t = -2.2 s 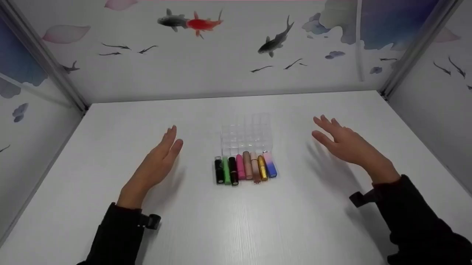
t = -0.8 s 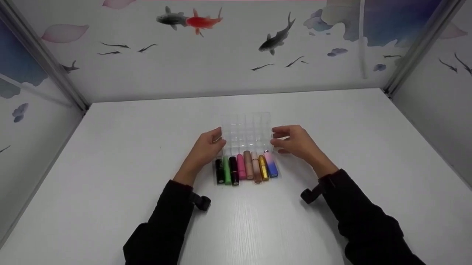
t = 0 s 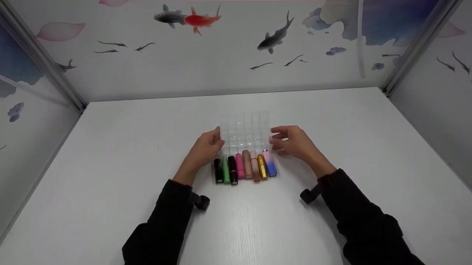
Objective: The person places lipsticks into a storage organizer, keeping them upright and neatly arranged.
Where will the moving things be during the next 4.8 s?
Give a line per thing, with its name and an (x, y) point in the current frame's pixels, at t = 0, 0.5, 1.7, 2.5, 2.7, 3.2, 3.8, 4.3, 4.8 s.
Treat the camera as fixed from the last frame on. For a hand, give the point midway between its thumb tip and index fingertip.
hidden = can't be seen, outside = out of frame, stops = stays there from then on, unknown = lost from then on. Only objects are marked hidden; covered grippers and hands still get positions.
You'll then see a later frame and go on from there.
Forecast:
pink and blue gradient lipstick: (269, 163) (269, 163) (269, 164) (275, 165) (275, 165) (274, 164) (277, 164) (270, 144) (264, 131)
left hand: (227, 135) (226, 134) (226, 136) (225, 136) (226, 136) (228, 142) (226, 144) (223, 138) (236, 125)
right hand: (272, 138) (274, 135) (271, 160) (277, 159) (278, 159) (277, 159) (281, 159) (279, 145) (275, 135)

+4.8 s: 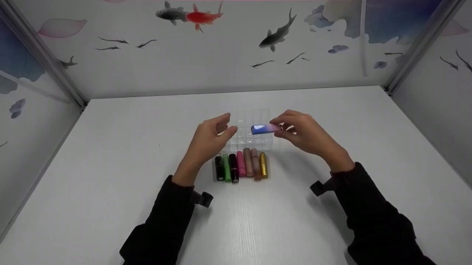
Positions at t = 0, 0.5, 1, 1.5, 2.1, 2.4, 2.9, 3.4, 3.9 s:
pink and blue gradient lipstick: (265, 129) (262, 131) stops
left hand: (238, 123) (253, 134) (254, 136) (253, 138) (252, 136) (253, 138) (252, 138) (252, 138) (254, 142)

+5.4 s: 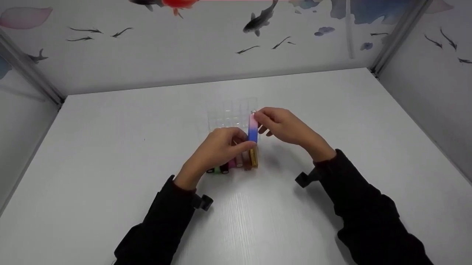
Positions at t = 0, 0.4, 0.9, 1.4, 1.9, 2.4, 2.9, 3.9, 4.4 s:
pink and blue gradient lipstick: (253, 129) (252, 128) (254, 123) (256, 118) (256, 113) (258, 105) (256, 104) (255, 111) (255, 110)
left hand: (256, 145) (256, 145) (237, 128) (219, 122) stops
right hand: (256, 121) (255, 120) (257, 115) (259, 111) (260, 108) (261, 100) (259, 100) stops

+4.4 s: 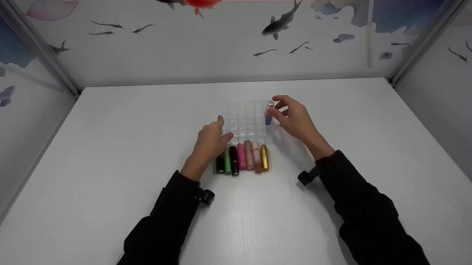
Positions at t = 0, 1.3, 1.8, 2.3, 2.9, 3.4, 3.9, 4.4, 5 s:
left hand: (231, 126) (231, 126) (231, 126) (231, 126) (225, 128) (222, 149) stops
right hand: (273, 107) (274, 136) stops

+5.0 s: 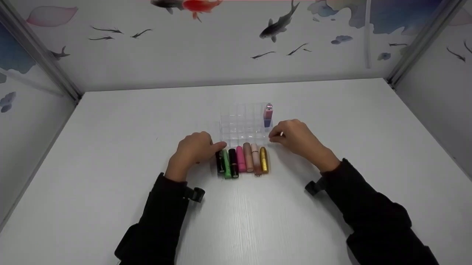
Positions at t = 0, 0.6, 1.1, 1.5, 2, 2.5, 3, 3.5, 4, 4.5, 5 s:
black lipstick with clear cap: (220, 160) (225, 148) (229, 136) (244, 117) (246, 114) (248, 118) (253, 122) (255, 124) (253, 124) (252, 126) (250, 129)
left hand: (223, 152) (227, 140) (230, 129) (237, 120) (238, 119) (241, 122) (247, 125) (248, 127) (246, 124) stops
right hand: (273, 140) (273, 140) (273, 140) (273, 140) (273, 140) (273, 124) (267, 125) (266, 125) (264, 130) (262, 136) (258, 143)

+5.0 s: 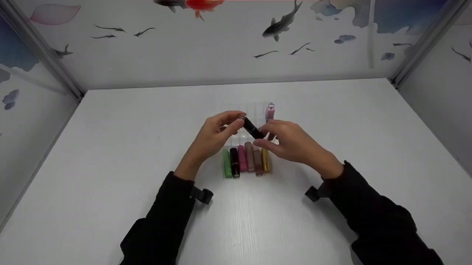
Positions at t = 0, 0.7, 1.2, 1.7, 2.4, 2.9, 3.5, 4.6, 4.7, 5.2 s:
black lipstick with clear cap: (251, 128) (250, 132) (248, 133) (248, 135) (247, 136) (247, 136) (244, 134) (240, 126) (235, 120) (228, 109)
left hand: (247, 120) (250, 121) (251, 121) (253, 122) (254, 123) (252, 123) (249, 120) (243, 115) (238, 110) (232, 104)
right hand: (259, 142) (256, 149) (254, 152) (254, 154) (254, 155) (254, 156) (272, 138) (276, 139) stops

